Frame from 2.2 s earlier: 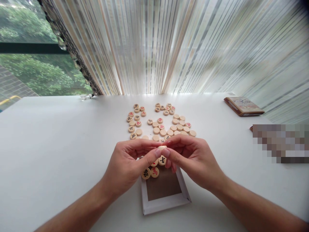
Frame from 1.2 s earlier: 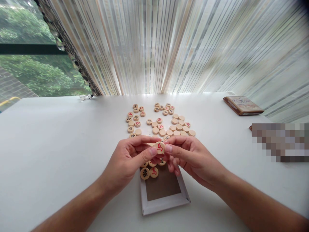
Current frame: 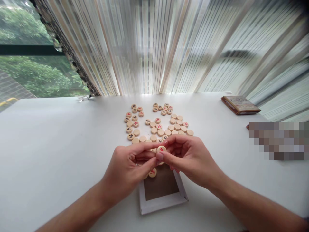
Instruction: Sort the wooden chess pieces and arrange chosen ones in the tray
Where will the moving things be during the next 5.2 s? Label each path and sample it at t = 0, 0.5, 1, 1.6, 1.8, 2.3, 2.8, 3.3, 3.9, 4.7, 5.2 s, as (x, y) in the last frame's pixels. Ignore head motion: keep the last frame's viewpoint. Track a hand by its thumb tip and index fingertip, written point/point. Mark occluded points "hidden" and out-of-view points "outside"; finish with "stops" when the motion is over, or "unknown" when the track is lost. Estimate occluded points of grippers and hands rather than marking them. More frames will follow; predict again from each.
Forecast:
left hand: (163, 159)/(165, 146) (161, 159)/(165, 145) (159, 155)/(163, 144) (160, 160)/(170, 150) (160, 158)/(168, 148) (159, 158)/(167, 148) (158, 160)/(168, 154) (160, 160)/(169, 151) (160, 160)/(169, 150) (161, 163)/(173, 154) (157, 159)/(162, 147)
right hand: (154, 162)/(160, 152) (159, 148)/(164, 159) (159, 159)/(159, 155) (158, 155)/(167, 161) (162, 149)/(165, 160) (161, 162)/(164, 161) (157, 166)/(167, 162) (163, 150)/(167, 162) (161, 156)/(166, 160) (159, 163)/(168, 163) (160, 158)/(158, 157)

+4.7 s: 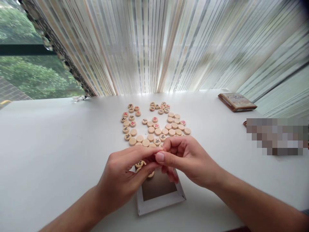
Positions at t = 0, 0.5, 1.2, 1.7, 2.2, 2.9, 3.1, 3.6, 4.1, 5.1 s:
round wooden chess piece with red horse character: (161, 155) (156, 150) (154, 147) (154, 147) (155, 148) (160, 156) stops
left hand: (157, 163)/(168, 153) (154, 159)/(158, 146) (153, 154)/(153, 142) (151, 153)/(153, 142) (153, 156)/(155, 140) (157, 161)/(160, 153) (159, 164)/(161, 158) (157, 164)/(159, 151) (157, 162)/(156, 150) (157, 164)/(160, 152)
right hand: (154, 164)/(164, 163) (155, 159)/(153, 157) (156, 157)/(152, 141) (156, 163)/(152, 141) (156, 154)/(151, 156) (150, 171)/(156, 162) (150, 164)/(157, 165) (157, 155)/(158, 161) (157, 170)/(156, 157) (156, 158)/(160, 160)

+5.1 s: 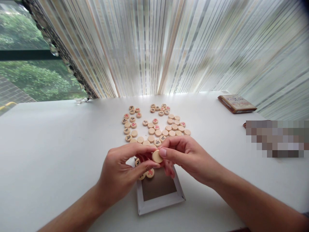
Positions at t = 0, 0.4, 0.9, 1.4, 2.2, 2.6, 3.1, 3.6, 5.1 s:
round wooden chess piece with red horse character: (157, 156) (158, 157) (158, 157) (160, 157) (156, 154) (158, 159) (151, 173) stops
left hand: (157, 164)/(160, 153) (158, 164)/(159, 153) (158, 165)/(159, 153) (157, 163)/(160, 153) (152, 155)/(158, 155) (145, 150)/(152, 148) (141, 146)/(148, 144) (142, 146)/(149, 145) (125, 130)/(127, 128)
right hand: (155, 158)/(160, 160) (156, 166)/(160, 160) (159, 176)/(161, 159) (155, 177)/(162, 159) (154, 164)/(149, 154) (157, 166)/(160, 162) (154, 177)/(158, 177) (153, 177)/(157, 176) (163, 136)/(167, 143)

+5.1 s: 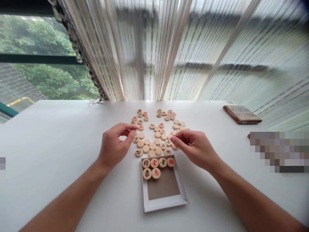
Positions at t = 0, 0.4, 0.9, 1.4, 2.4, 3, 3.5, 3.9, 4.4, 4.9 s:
round wooden chess piece with black horse character: (152, 126) (152, 126) (152, 126) (152, 126) (163, 141) (163, 154) (162, 152) stops
left hand: (135, 131)/(137, 129) (139, 134)/(142, 133) (140, 136)/(143, 134) (137, 133)/(141, 131) (146, 141)/(150, 141) (160, 153)/(163, 156) (160, 153)/(163, 152) (162, 154)/(167, 153) (163, 153)/(168, 150) (164, 153)/(167, 146)
right hand: (170, 139)/(173, 146) (170, 138)/(172, 144) (170, 137)/(172, 143) (155, 128)/(155, 124) (161, 145)/(164, 142) (161, 158)/(163, 153) (163, 155)/(163, 153) (161, 159)/(164, 153) (163, 157)/(166, 154) (166, 152)/(165, 151)

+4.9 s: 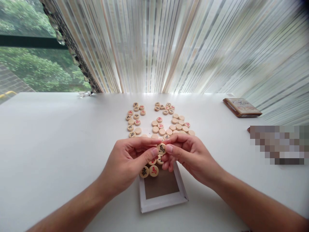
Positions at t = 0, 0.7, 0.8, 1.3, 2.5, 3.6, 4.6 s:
left hand: (162, 151)/(166, 143) (163, 154)/(167, 139) (163, 154)/(167, 139) (159, 158)/(169, 146) (163, 160)/(171, 144) (167, 165)/(175, 152) (163, 156)/(168, 147)
right hand: (165, 150)/(163, 149) (165, 153)/(163, 144) (164, 158)/(164, 145) (158, 164)/(165, 151) (162, 170)/(163, 154) (163, 165)/(170, 163) (159, 164)/(161, 155)

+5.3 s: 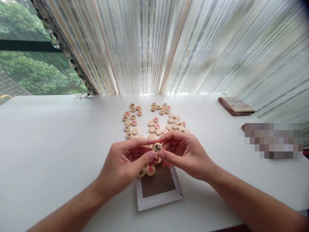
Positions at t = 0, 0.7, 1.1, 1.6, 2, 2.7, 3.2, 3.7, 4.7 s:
left hand: (159, 154)/(162, 141) (157, 150)/(158, 145) (159, 154)/(161, 144) (157, 160)/(167, 146) (155, 156)/(163, 144) (155, 158)/(166, 149) (156, 158)/(159, 149) (153, 156)/(157, 144) (152, 154)/(155, 147)
right hand: (155, 164)/(158, 145) (154, 167)/(159, 145) (154, 166)/(158, 145) (155, 163)/(162, 154) (156, 161)/(157, 150) (154, 167)/(158, 159) (157, 157)/(160, 149) (159, 157)/(155, 145) (160, 156)/(158, 150)

